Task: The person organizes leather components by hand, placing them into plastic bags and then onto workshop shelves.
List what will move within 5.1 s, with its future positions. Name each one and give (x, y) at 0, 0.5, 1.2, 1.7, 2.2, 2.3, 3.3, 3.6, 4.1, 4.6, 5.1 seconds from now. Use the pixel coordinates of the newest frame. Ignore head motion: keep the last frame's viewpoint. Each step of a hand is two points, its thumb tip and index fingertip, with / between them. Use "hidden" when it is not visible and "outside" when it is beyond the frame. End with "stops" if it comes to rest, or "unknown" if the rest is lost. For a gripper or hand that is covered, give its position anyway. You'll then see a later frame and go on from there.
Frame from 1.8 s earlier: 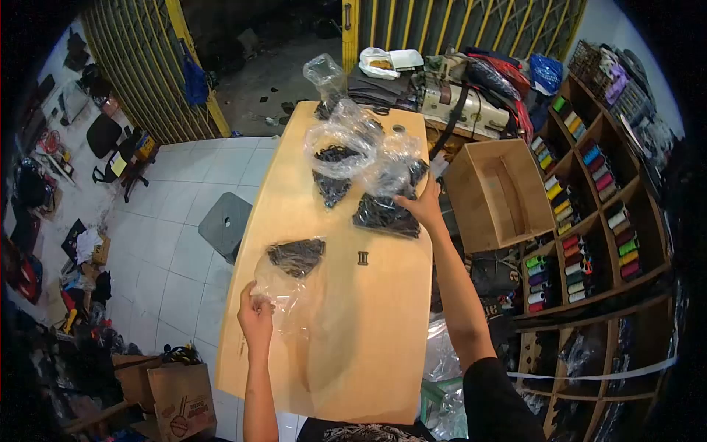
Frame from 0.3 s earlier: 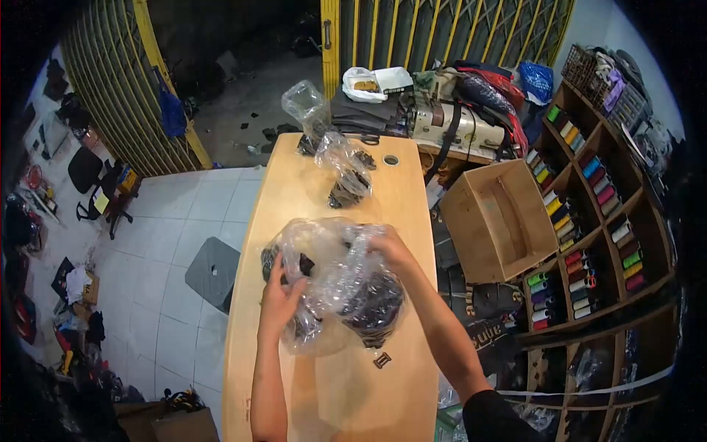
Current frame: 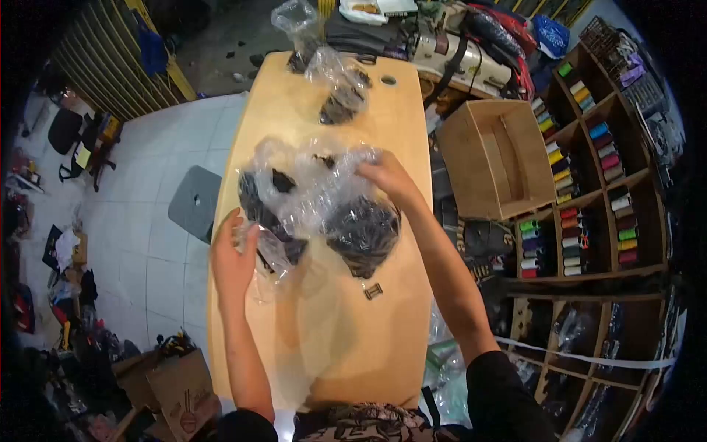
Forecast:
small clear bag of dark leather pieces: (272, 261) (249, 311) (342, 365) (474, 428) (550, 414) (551, 419) outside (557, 435) (560, 440) outside outside
clear bag partly filled with black pieces: (325, 161) (342, 158) stops
small black buckle: (373, 292) (373, 292) (414, 345) (512, 408) hidden hidden hidden hidden hidden hidden hidden
left hand: (256, 231)/(237, 212) (231, 318)/(201, 278) (206, 348)/(196, 324) (394, 386)/(376, 373) (551, 410)/(536, 406) (564, 411)/(555, 405) (537, 412)/(543, 392) (534, 422)/(551, 387) (540, 425)/(549, 408) outside (506, 430)/(517, 426)
right hand: (355, 171)/(348, 156) (397, 257)/(405, 252) (393, 332)/(394, 322) (499, 399)/(498, 395) (540, 412)/(538, 411) (524, 417)/(522, 416) (574, 411)/(578, 404) (575, 429)/(577, 419) (533, 432)/(576, 407) outside/(510, 438) outside/(533, 437)

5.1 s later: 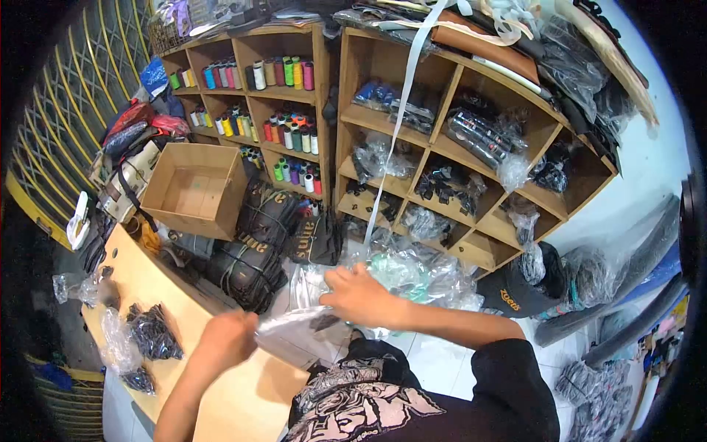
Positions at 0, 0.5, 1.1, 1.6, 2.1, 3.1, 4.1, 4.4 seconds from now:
small clear bag of dark leather pieces: (304, 323) (313, 321) (310, 345) (314, 353) (332, 328) (279, 330) (292, 337) (326, 316)
left hand: (251, 340)/(249, 329) (305, 322)/(304, 313) (302, 342)/(307, 341) (315, 344)/(305, 325) (322, 341)/(316, 323) (273, 344)/(262, 331) (298, 358)/(298, 349) (333, 311)/(329, 284)
right hand: (326, 309)/(323, 299) (302, 307)/(309, 303) (316, 351)/(309, 337) (333, 347)/(319, 331) (331, 319)/(329, 306) (284, 318)/(281, 308) (297, 310)/(296, 310) (317, 307)/(316, 299)

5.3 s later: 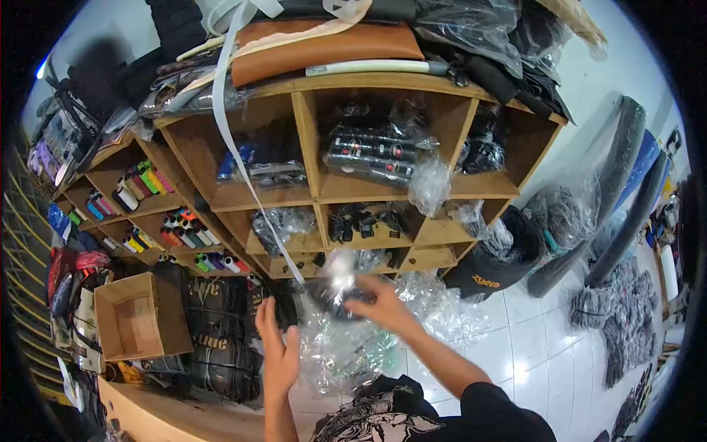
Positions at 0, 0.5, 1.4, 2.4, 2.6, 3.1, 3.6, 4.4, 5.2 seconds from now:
left hand: (295, 329)/(272, 303) (268, 378)/(245, 364) outside unknown
right hand: (346, 307)/(353, 279) (408, 200)/(401, 203) (266, 431)/(269, 427) outside outside outside outside unknown

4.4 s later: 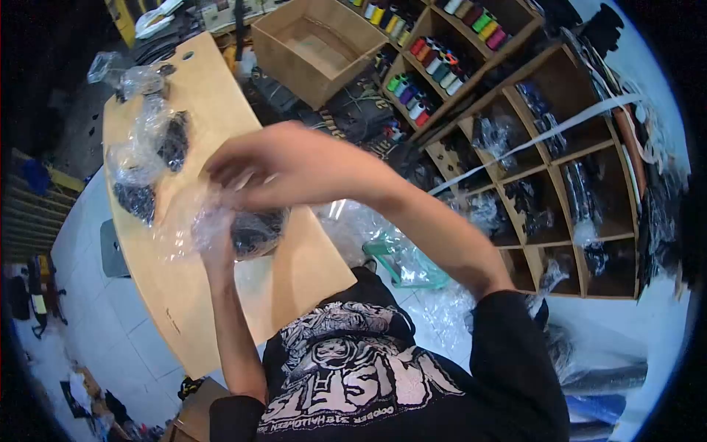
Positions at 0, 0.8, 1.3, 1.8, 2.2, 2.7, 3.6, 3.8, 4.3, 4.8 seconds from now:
large clear bag full of black pieces: (249, 227) (389, 277) (454, 264) (513, 247) (500, 257) (433, 186) (513, 222) (531, 227) (530, 292) (525, 304)
left hand: (231, 211)/(231, 199) (294, 222)/(293, 206) (396, 185)/(404, 194) (579, 268)/(598, 238) (491, 257)/(496, 245) (472, 238)/(462, 233) (553, 271)/(559, 261) (572, 269)/(592, 256) (567, 300)/(579, 288) (564, 311)/(573, 295)
right hand: (242, 211)/(212, 167) (361, 303)/(357, 293) (453, 278)/(450, 270) (495, 255)/(496, 249) (537, 272)/(532, 264) (511, 201)/(497, 207) (532, 284)/(535, 272) (568, 281)/(576, 274) (569, 304)/(576, 288) (568, 308)/(581, 295)

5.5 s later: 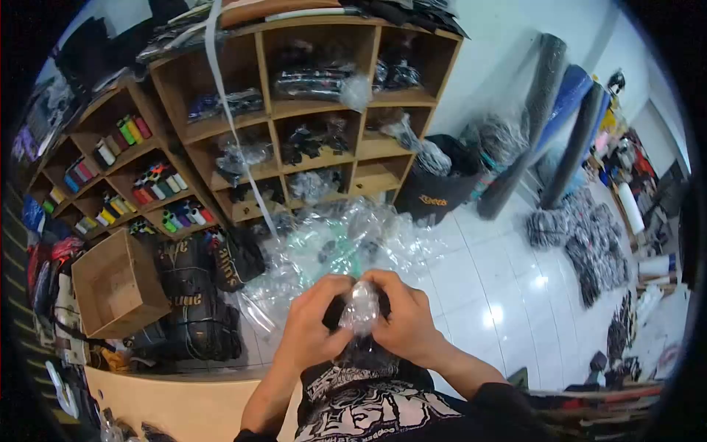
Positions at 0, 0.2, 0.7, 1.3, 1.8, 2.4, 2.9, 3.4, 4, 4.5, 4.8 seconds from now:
large clear bag full of black pieces: (359, 320) (381, 320) (456, 282) (489, 249) (456, 259) (432, 252) (420, 173) (379, 129) hidden hidden hidden
left hand: (349, 322)/(348, 290) (378, 323)/(375, 295) (438, 279)/(440, 261) (479, 250)/(477, 241) (450, 261)/(452, 247) (419, 249)/(419, 238) (410, 166)/(409, 160) (366, 168)/(361, 159) (358, 227)/(351, 226) (301, 348)/(295, 347) outside
right hand: (368, 310)/(367, 278) (387, 306)/(396, 277) (456, 274)/(450, 256) (494, 247)/(489, 227) (460, 253)/(464, 235) (434, 244)/(434, 225) (417, 164)/(419, 155) (380, 121)/(378, 118) (374, 150)/(375, 145) (341, 246)/(335, 248) (288, 265)/(284, 266)

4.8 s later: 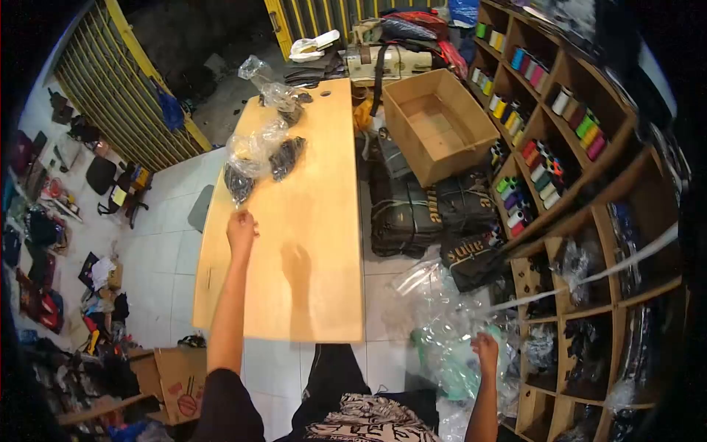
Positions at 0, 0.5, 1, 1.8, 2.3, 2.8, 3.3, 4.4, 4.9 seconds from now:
wide-mouthed clear bag of black pieces: (242, 175) (241, 162) (245, 264) (261, 297) (231, 293) (266, 278) (298, 295) (431, 427) outside
left hand: (251, 215)/(250, 213) (232, 164)/(226, 165) (214, 245)/(222, 238) (206, 268)/(211, 264) (154, 234)/(162, 226) (277, 306)/(259, 255) (299, 314)/(298, 288) outside outside
right hand: (477, 341)/(476, 335) (408, 364)/(411, 365) (302, 276)/(309, 268) (278, 300)/(305, 300) (264, 242)/(292, 250) (237, 250)/(245, 256) (280, 324)/(308, 285) (414, 435)/(424, 416) outside

